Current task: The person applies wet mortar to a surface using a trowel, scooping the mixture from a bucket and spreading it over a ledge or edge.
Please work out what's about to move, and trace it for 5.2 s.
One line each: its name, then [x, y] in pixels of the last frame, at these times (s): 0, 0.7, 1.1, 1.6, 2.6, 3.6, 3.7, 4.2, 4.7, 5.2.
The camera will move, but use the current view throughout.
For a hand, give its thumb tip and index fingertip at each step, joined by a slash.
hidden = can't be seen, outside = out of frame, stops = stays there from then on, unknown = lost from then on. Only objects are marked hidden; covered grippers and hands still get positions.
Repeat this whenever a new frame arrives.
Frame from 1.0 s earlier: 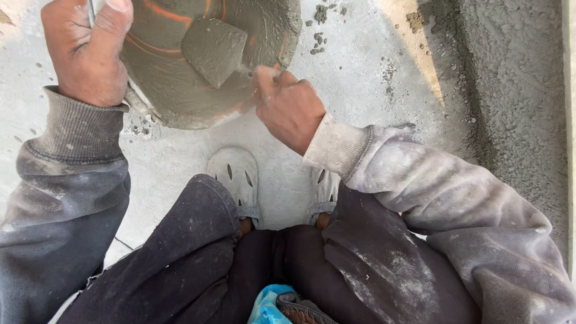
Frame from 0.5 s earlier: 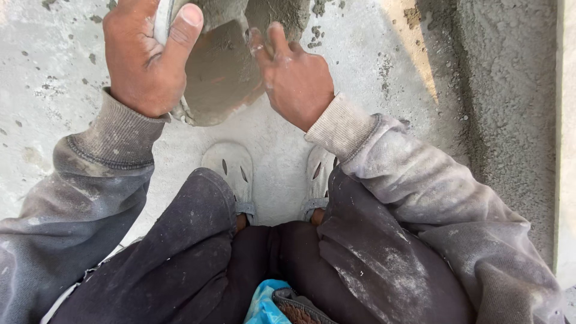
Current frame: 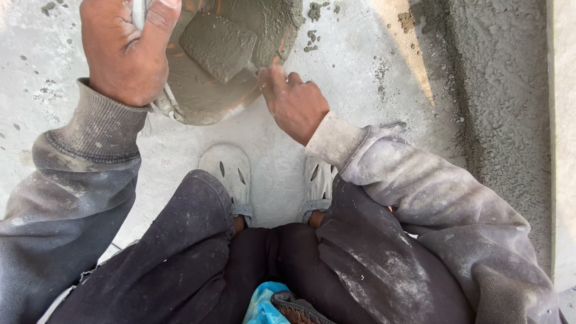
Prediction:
mortar-coated orange bucket: [220, 54] [256, 34] [147, 27] [133, 22] [35, 64] outside outside [15, 37] [23, 27] [32, 17]
trowel with wooden handle: [229, 52] [246, 97] [310, 69] [424, 36] outside outside outside outside [295, 82] [353, 30]
left hand: [175, 3]/[179, 10] [237, 35]/outside [65, 30]/outside [53, 48]/[68, 24] outside outside outside outside unknown
right hand: [275, 84]/[266, 62] [260, 77]/[254, 94] [337, 128]/[347, 102] [416, 90]/[406, 95] [318, 27]/[323, 29] outside outside outside [344, 122]/[346, 101] [368, 83]/[380, 67]

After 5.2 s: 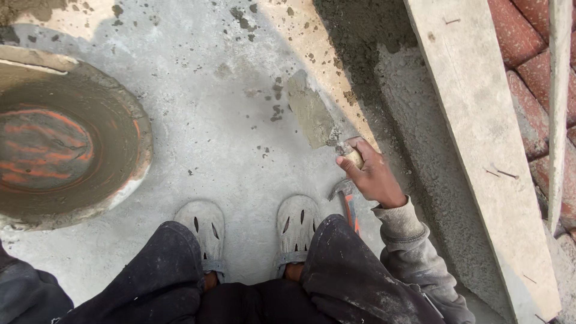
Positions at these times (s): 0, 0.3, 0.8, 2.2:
mortar-coated orange bucket: [61, 142] [79, 145] [71, 144] [74, 136]
trowel with wooden handle: [318, 121] [272, 61] outside [333, 109]
left hand: outside/[2, 131] outside outside [1, 140]/[8, 117]
right hand: [337, 159]/[344, 146] [284, 109]/[295, 94] [231, 4]/[239, 8] [356, 138]/[361, 133]

